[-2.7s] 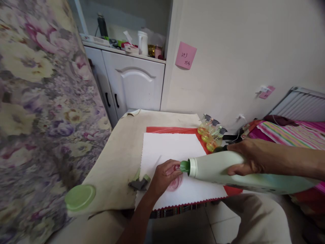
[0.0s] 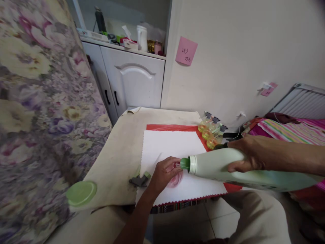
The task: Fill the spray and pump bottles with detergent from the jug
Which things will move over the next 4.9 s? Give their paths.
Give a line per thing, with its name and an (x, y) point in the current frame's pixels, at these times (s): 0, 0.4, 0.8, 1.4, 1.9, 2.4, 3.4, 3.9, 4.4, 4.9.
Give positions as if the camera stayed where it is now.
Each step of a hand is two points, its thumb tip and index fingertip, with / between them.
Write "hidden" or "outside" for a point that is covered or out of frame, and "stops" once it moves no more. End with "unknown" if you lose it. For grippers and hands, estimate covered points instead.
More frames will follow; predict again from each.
pale green detergent jug: (244, 169) (243, 171) (237, 179) (222, 162) (183, 133) (181, 134) (186, 135) stops
pink translucent spray bottle: (174, 177) (174, 177) (174, 177) (175, 175) (174, 171) (175, 171) (208, 174) (199, 175) (201, 175) (207, 175)
grey and green trigger spray head with tube: (140, 180) (140, 180) (140, 180) (140, 180) (140, 180) (140, 180) (140, 180) (140, 180) (140, 174) (161, 168)
left hand: (183, 169)/(183, 164) (183, 169)/(183, 164) (182, 168)/(183, 163) (180, 168)/(182, 163) (178, 169)/(180, 162) (177, 168)/(179, 161) (203, 167)/(202, 159) (166, 178)/(161, 174) (150, 179)/(145, 176) (171, 175)/(163, 165)
right hand: (227, 169)/(235, 163) (230, 171)/(236, 165) (230, 176)/(231, 171) (234, 151)/(238, 160) (204, 130)/(198, 143) (197, 135)/(191, 142) (200, 186)/(196, 163) (198, 188)/(195, 163) (197, 187)/(195, 163) (203, 187)/(203, 163)

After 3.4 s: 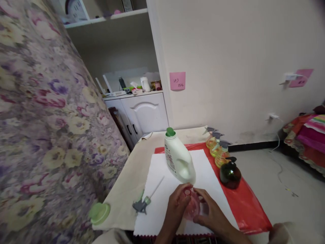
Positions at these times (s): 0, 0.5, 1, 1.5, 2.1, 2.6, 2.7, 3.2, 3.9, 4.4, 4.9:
grey and green trigger spray head with tube: (142, 204) (142, 204) (142, 199) (152, 194) (172, 188) (175, 189) (175, 189) (173, 197) (161, 190) (161, 192) (184, 181)
left hand: (190, 195)/(191, 185) (157, 205)/(157, 200) (150, 205)/(147, 201) (158, 203)/(154, 192) (180, 206)/(178, 190) (184, 215)/(178, 196) (184, 218)/(177, 201) (183, 210)/(180, 203) (175, 197)/(167, 187) (175, 201)/(167, 189) (194, 191)/(191, 184)
right hand: (197, 218)/(193, 189) (196, 220)/(193, 188) (195, 219)/(193, 188) (199, 220)/(197, 190) (211, 225)/(203, 203) (213, 208)/(206, 204) (214, 207)/(207, 203) (212, 211)/(205, 208) (206, 212)/(201, 205) (206, 211)/(202, 205) (201, 210)/(200, 195)

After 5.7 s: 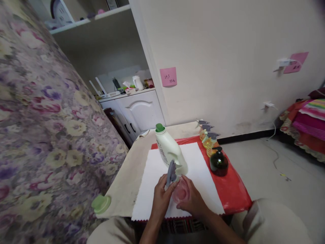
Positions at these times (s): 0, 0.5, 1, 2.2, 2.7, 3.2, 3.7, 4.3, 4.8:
pink translucent spray bottle: (180, 191) (183, 198) (184, 204) (186, 216) stops
grey and green trigger spray head with tube: (172, 174) (171, 175) (170, 178) (167, 176) (168, 176) (167, 177) (167, 178) (169, 179) (169, 181)
left hand: (177, 181)/(178, 176) (175, 185)/(177, 176) (174, 189)/(176, 180) (168, 189)/(172, 179) (169, 187)/(171, 179) (169, 189)/(169, 180) (170, 190)/(170, 181) (169, 189)/(169, 181) (167, 189)/(172, 177)
right hand: (180, 207)/(183, 176) (181, 207)/(183, 182) (185, 217)/(184, 187) (193, 215)/(179, 197) (193, 215)/(179, 197) (193, 217)/(179, 197) (192, 220)/(179, 198) (194, 219)/(180, 195) (194, 222)/(180, 197)

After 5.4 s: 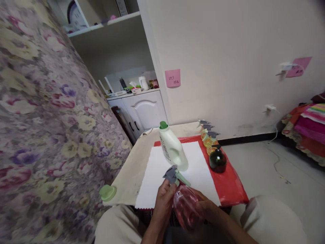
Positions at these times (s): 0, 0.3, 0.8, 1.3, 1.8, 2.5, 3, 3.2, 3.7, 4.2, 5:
pink translucent spray bottle: (187, 207) (185, 203) (184, 189) (189, 194) (226, 179) (224, 177) (224, 177) (224, 178) (224, 180) stops
grey and green trigger spray head with tube: (173, 175) (173, 172) (171, 171) (183, 175) (227, 159) (224, 160) (223, 160) (223, 159) (224, 163) stops
left hand: (176, 184)/(178, 175) (177, 182)/(175, 173) (190, 193)/(179, 175) (193, 205)/(187, 178) (182, 187)/(182, 182) (181, 189)/(182, 185) (181, 189)/(182, 185) (181, 189)/(182, 186) (169, 190)/(169, 181) (166, 193)/(162, 181) (156, 193)/(152, 183)
right hand: (195, 208)/(180, 190) (189, 209)/(179, 186) (184, 200)/(188, 178) (188, 212)/(188, 178) (221, 185)/(232, 167) (219, 183)/(231, 167) (219, 183)/(230, 167) (219, 183)/(231, 167) (217, 204)/(218, 193) (197, 196)/(197, 185) (195, 199)/(197, 186)

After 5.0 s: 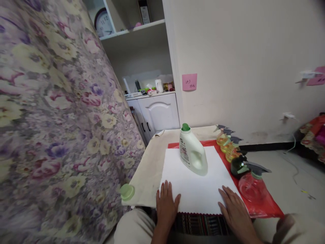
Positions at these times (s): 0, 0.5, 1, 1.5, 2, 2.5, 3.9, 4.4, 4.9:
pale green detergent jug: (192, 150) (192, 150) (192, 150) (192, 150) (192, 150) (192, 150) (190, 149) (198, 142) (192, 147)
left hand: (177, 194)/(171, 183) (174, 178)/(169, 170) (173, 172)/(170, 165) (173, 165)/(170, 159) (173, 154)/(171, 150) (174, 153)/(172, 148) unknown
right hand: (219, 204)/(220, 190) (218, 204)/(219, 190) (212, 187)/(214, 175) (207, 183)/(211, 172) (207, 183)/(210, 171) (210, 179)/(212, 169) (195, 150)/(195, 150) (198, 143)/(201, 145) (192, 147)/(195, 149)

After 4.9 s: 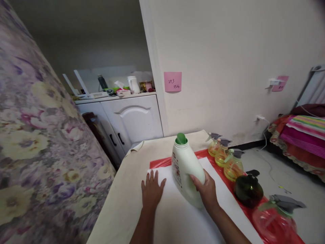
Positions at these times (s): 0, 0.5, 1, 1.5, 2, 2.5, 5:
left hand: (164, 180)/(157, 172) (165, 180)/(157, 171) (165, 178)/(157, 170) (173, 203)/(165, 190) (192, 233)/(179, 211) outside/(194, 222) (192, 241)/(189, 221)
right hand: (190, 176)/(193, 175) (188, 176)/(192, 176) (206, 202)/(205, 189) outside/(231, 225) outside outside outside

